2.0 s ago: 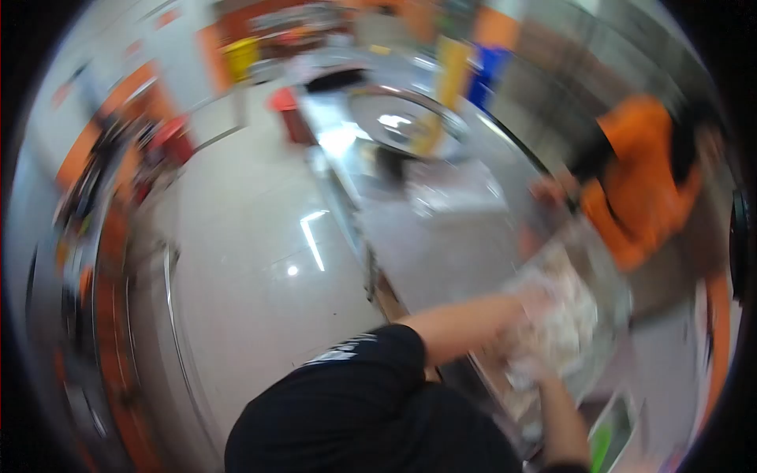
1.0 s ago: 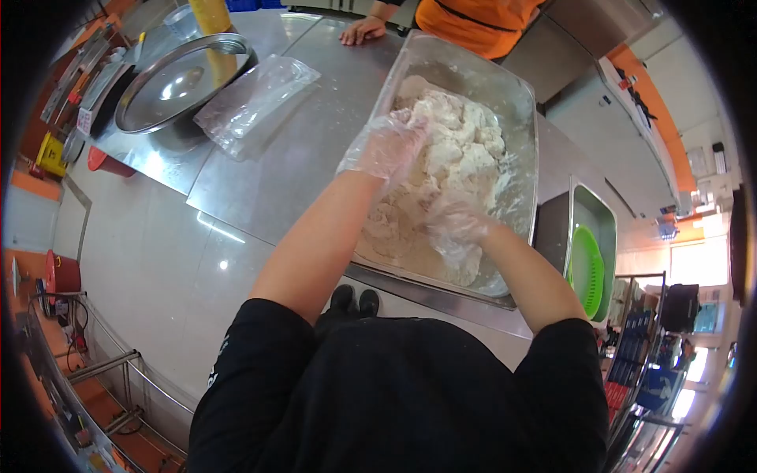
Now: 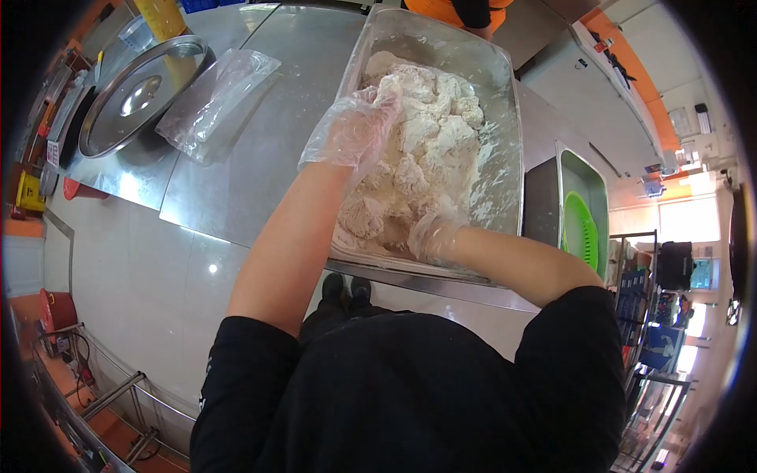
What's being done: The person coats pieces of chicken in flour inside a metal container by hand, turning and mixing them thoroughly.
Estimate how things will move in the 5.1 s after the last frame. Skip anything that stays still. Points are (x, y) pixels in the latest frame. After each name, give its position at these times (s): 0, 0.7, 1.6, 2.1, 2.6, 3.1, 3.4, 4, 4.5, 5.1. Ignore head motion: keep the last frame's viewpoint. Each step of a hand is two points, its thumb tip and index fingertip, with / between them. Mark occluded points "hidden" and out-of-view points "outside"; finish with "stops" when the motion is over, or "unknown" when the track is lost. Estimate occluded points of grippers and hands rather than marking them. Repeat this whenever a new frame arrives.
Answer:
flour-coated chicken pieces: (423, 148) (427, 135) (440, 127) (438, 134) (436, 136) (437, 118) (435, 115) (435, 113) (448, 99) (434, 129)
left hand: (393, 96)/(379, 101) (393, 96)/(382, 98) (376, 203)/(361, 186) (416, 194)/(414, 198) (395, 231)/(377, 227) (404, 174)/(404, 167) (426, 160)/(416, 173) (403, 123)/(404, 132) (441, 127)/(419, 134) (416, 89)/(409, 108)
right hand: (423, 243)/(420, 237) (360, 223)/(344, 207) (413, 202)/(405, 191) (424, 193)/(429, 183) (442, 256)/(442, 256) (458, 170)/(457, 177) (438, 154)/(428, 158) (469, 151)/(470, 146) (447, 120)/(443, 123) (456, 89)/(461, 99)

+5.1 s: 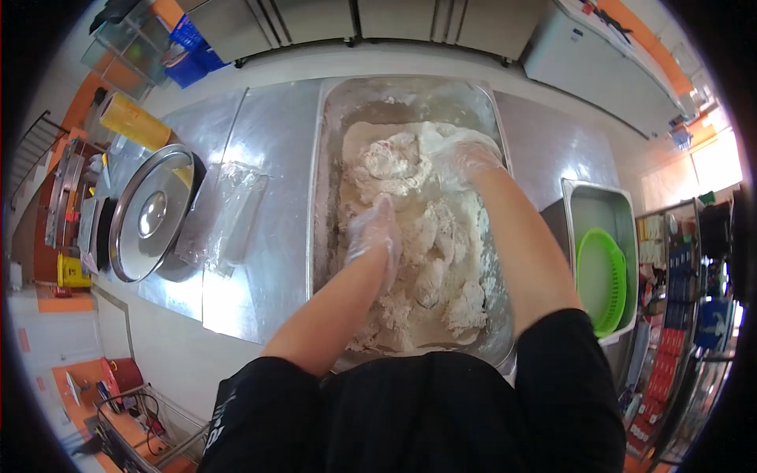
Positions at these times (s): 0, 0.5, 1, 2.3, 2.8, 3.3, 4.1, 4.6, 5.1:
flour-coated chicken pieces: (416, 225) (413, 217) (409, 239) (400, 258) (401, 252) (397, 238) (411, 252) (410, 238) (404, 252)
left hand: (383, 194)/(386, 206) (402, 229)/(405, 234) (384, 261)/(387, 251) (347, 204)/(344, 189) (378, 277)/(376, 272) (382, 293)/(375, 288) (426, 268)/(427, 260) (415, 247)/(399, 240) (380, 219)/(364, 197)
right hand: (433, 165)/(443, 171) (406, 250)/(413, 244) (384, 157)/(381, 147) (381, 249)/(379, 240) (406, 222)/(408, 216) (356, 247)/(356, 233) (426, 223)/(415, 206) (430, 193)/(437, 174) (430, 215)/(426, 204)

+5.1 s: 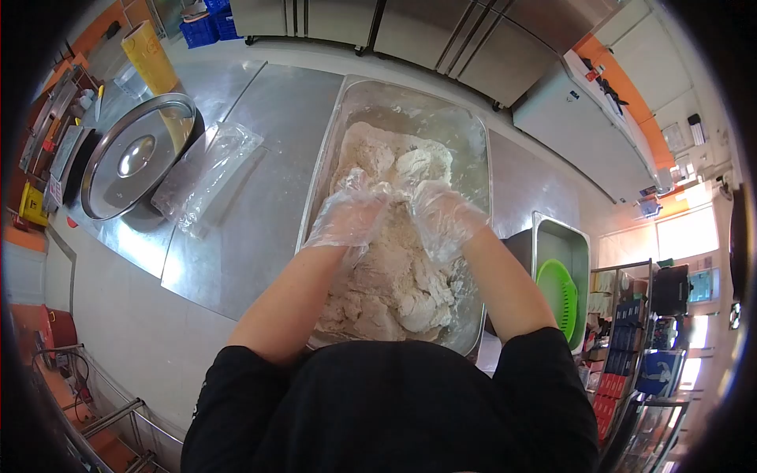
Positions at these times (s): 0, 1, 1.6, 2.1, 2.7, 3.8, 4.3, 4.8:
left hand: (379, 206)/(367, 185) (362, 167)/(355, 165) (369, 173)/(363, 163) (370, 168)/(366, 159) (368, 170)/(363, 163) (366, 169)/(367, 174) (363, 167)/(362, 167) (379, 205)/(372, 197)
right hand: (419, 215)/(416, 206) (419, 207)/(417, 200) (388, 248)/(388, 246) (375, 211)/(365, 198) (397, 187)/(402, 178) (426, 207)/(427, 207) (325, 211)/(317, 198) (431, 189)/(424, 175)

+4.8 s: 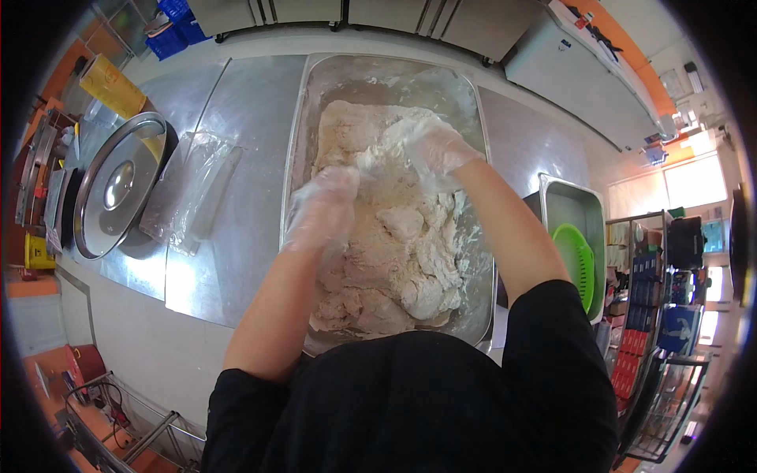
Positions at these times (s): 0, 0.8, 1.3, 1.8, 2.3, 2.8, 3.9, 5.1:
flour-coated chicken pieces: (390, 231) (391, 242) (389, 221) (393, 226) (383, 204) (392, 230) (383, 231) (393, 260)
left hand: (360, 194)/(352, 185) (359, 193)/(345, 182) (371, 213)/(387, 222) (357, 169)/(349, 144) (364, 167)/(357, 160) (355, 213)/(340, 208) (344, 272)/(344, 266) (349, 282)/(345, 271)
right hand: (419, 164)/(410, 149) (392, 184)/(391, 173) (377, 240)/(371, 236) (398, 145)/(389, 137) (377, 167)/(377, 152) (387, 207)/(385, 206) (368, 231)/(366, 220) (460, 260)/(461, 234)

